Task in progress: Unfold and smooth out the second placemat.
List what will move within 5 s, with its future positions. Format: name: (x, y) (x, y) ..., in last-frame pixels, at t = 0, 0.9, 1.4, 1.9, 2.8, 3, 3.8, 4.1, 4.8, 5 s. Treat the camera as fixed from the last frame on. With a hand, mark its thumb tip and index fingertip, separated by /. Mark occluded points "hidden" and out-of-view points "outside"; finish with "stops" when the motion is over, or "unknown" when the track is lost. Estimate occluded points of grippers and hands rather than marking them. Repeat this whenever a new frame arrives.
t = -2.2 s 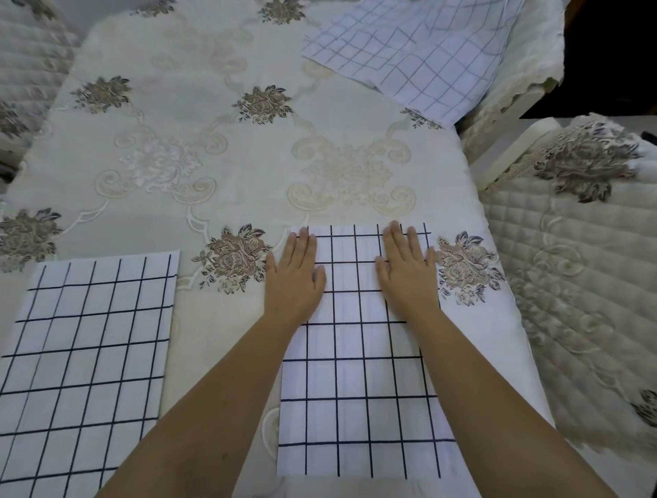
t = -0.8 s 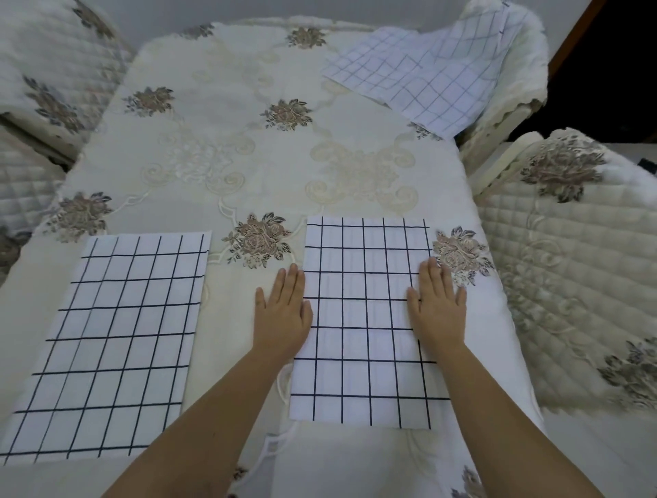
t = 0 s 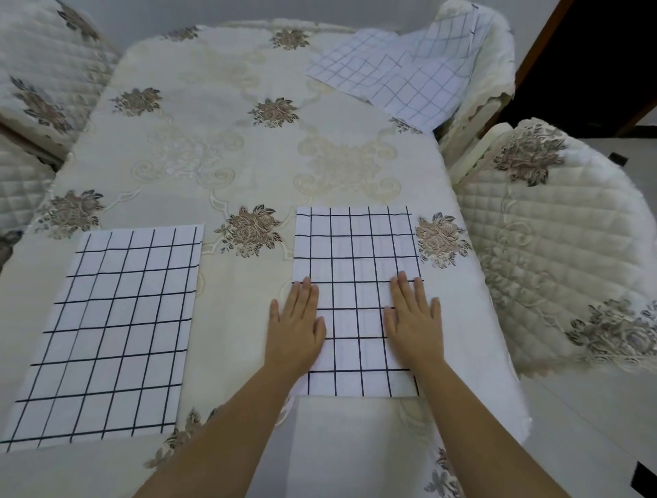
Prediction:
left hand: (317, 322)/(311, 299) (329, 343)/(326, 322) (276, 374)/(275, 344) (239, 418)/(257, 397) outside outside outside outside (641, 19)/outside outside
right hand: (391, 307)/(393, 276) (352, 346)/(352, 321) (417, 350)/(422, 315) (354, 413)/(336, 395) outside outside outside outside outside outside

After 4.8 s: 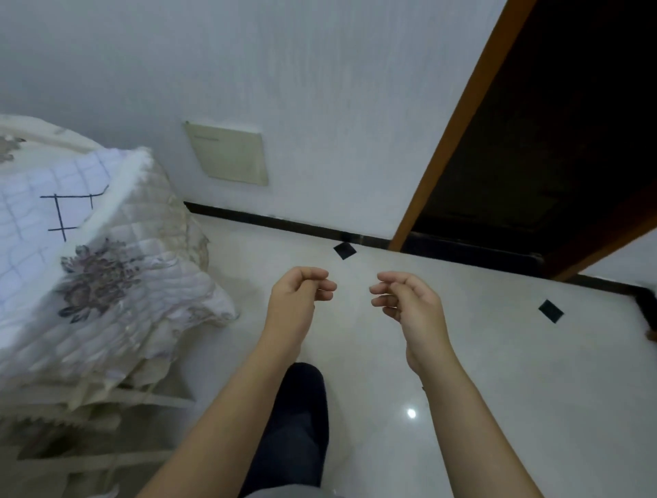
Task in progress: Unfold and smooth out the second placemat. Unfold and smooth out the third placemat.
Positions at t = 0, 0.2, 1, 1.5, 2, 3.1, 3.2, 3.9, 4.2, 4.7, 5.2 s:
white grid-patterned placemat: (36, 216) (36, 216) (36, 216) (36, 216) (36, 216) (74, 232) (71, 234) (58, 213) (37, 189) outside outside
left hand: (311, 278)/(328, 270) (283, 193)/(295, 183) (191, 63)/(197, 55) (106, 80)/(108, 71) (44, 136)/(40, 130) (82, 155)/(80, 171) (83, 157)/(80, 172) (36, 139)/(40, 137) outside outside outside
right hand: (391, 281)/(372, 270) (346, 189)/(330, 183) (221, 54)/(211, 46) (128, 63)/(119, 56) (55, 112)/(48, 113) (49, 143)/(52, 141) (52, 147)/(57, 149) (29, 151)/(40, 153) outside outside outside

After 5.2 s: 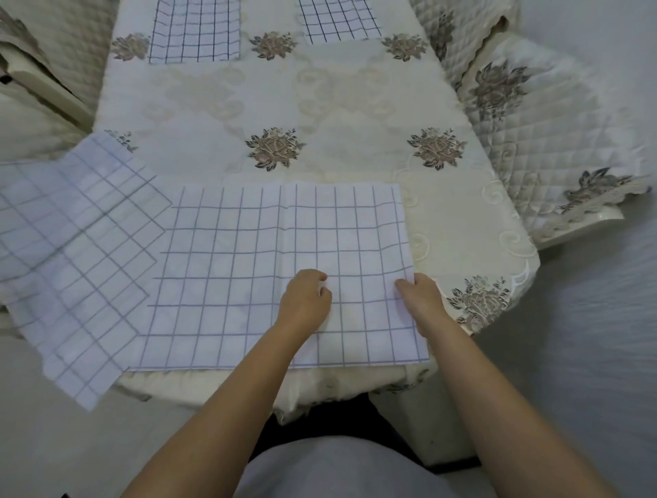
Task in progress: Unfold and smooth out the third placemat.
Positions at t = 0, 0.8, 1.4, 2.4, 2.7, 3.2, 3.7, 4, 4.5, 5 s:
white grid-patterned placemat: (282, 272) (299, 265) (434, 233) (382, 253) (379, 255) (376, 254) (396, 227) (403, 212) (405, 205) (406, 206)
left hand: (323, 284)/(323, 272) (310, 281)/(307, 262) (440, 239)/(437, 230) (342, 252)/(336, 267) (330, 268)/(322, 271) (323, 269)/(313, 268) (334, 240)/(337, 238) (341, 220)/(343, 217) (346, 220)/(341, 204) (350, 219)/(346, 203)
right hand: (400, 279)/(400, 286) (425, 241)/(429, 254) (536, 149)/(530, 169) (399, 231)/(395, 239) (428, 244)/(432, 244) (436, 251)/(441, 264) (452, 218)/(460, 221) (460, 206)/(465, 209) (459, 196)/(460, 201) (462, 197)/(467, 201)

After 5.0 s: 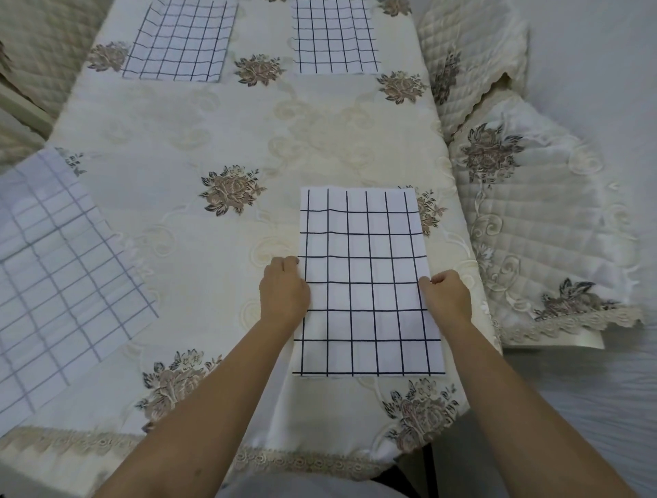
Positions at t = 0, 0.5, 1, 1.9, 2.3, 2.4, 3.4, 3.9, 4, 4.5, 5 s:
left hand: (293, 286)/(294, 265) (349, 330)/(348, 306) (324, 330)/(317, 300) (343, 332)/(338, 307) (300, 316)/(289, 283) (302, 312)/(288, 279) (333, 262)/(320, 233) (347, 230)/(345, 207) (360, 234)/(359, 205) (344, 215)/(334, 192) (341, 203)/(339, 182)
right hand: (424, 279)/(430, 282) (357, 319)/(358, 295) (399, 327)/(407, 297) (364, 328)/(368, 299) (424, 329)/(429, 300) (422, 325)/(429, 298) (399, 265)/(407, 243) (379, 235)/(386, 223) (363, 228)/(366, 213) (384, 221)/(393, 205) (384, 205)/(394, 195)

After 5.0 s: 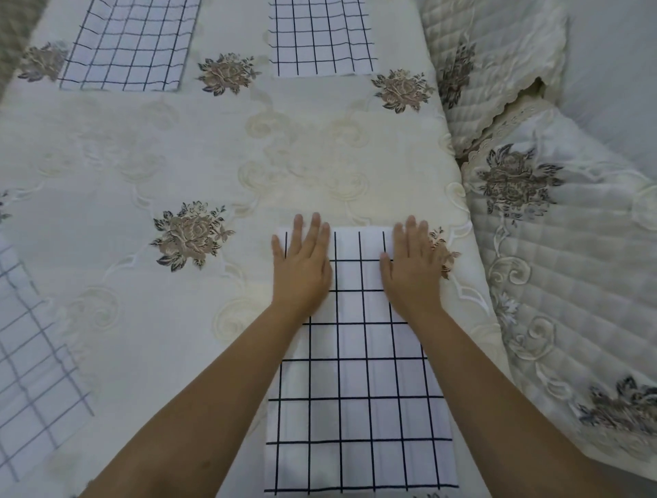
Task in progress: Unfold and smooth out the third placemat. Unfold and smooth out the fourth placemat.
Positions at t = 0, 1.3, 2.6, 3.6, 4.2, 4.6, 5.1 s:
white grid-patterned placemat: (26, 365) (26, 365) (26, 365) (26, 365) (26, 365) (26, 365) outside
left hand: (326, 254)/(324, 222) (348, 306)/(339, 287) (319, 380)/(311, 340) (293, 436)/(289, 391) (167, 487)/(188, 464) outside outside
right hand: (382, 254)/(394, 234) (352, 307)/(354, 280) (404, 377)/(416, 337) (405, 431)/(413, 387) (321, 435)/(312, 423) outside outside

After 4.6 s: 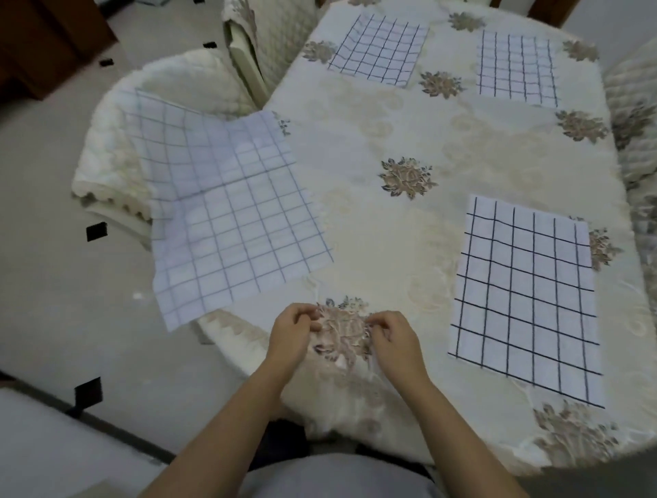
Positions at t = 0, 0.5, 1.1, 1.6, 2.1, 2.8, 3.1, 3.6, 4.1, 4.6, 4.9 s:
white grid-patterned placemat: (226, 190) (219, 190) (211, 191) (251, 194) (325, 232) (358, 233) (325, 215) (313, 223) (308, 228) stops
left hand: (303, 315)/(320, 311) (173, 288)/(184, 275) (174, 296)/(186, 285) (233, 275)/(245, 273) (314, 264)/(318, 246) (363, 254)/(371, 251) (318, 232)/(326, 235) (249, 194)/(262, 208) (244, 226)/(236, 224) (244, 223)/(232, 227) (249, 228)/(236, 231)
right hand: (377, 322)/(366, 317) (242, 304)/(231, 303) (205, 290)/(201, 305) (298, 277)/(297, 268) (413, 278)/(432, 270) (416, 205)/(419, 191) (317, 179)/(321, 163) (287, 199)/(284, 197) (349, 244)/(358, 251) (350, 249)/(354, 255) (359, 244)/(360, 253)

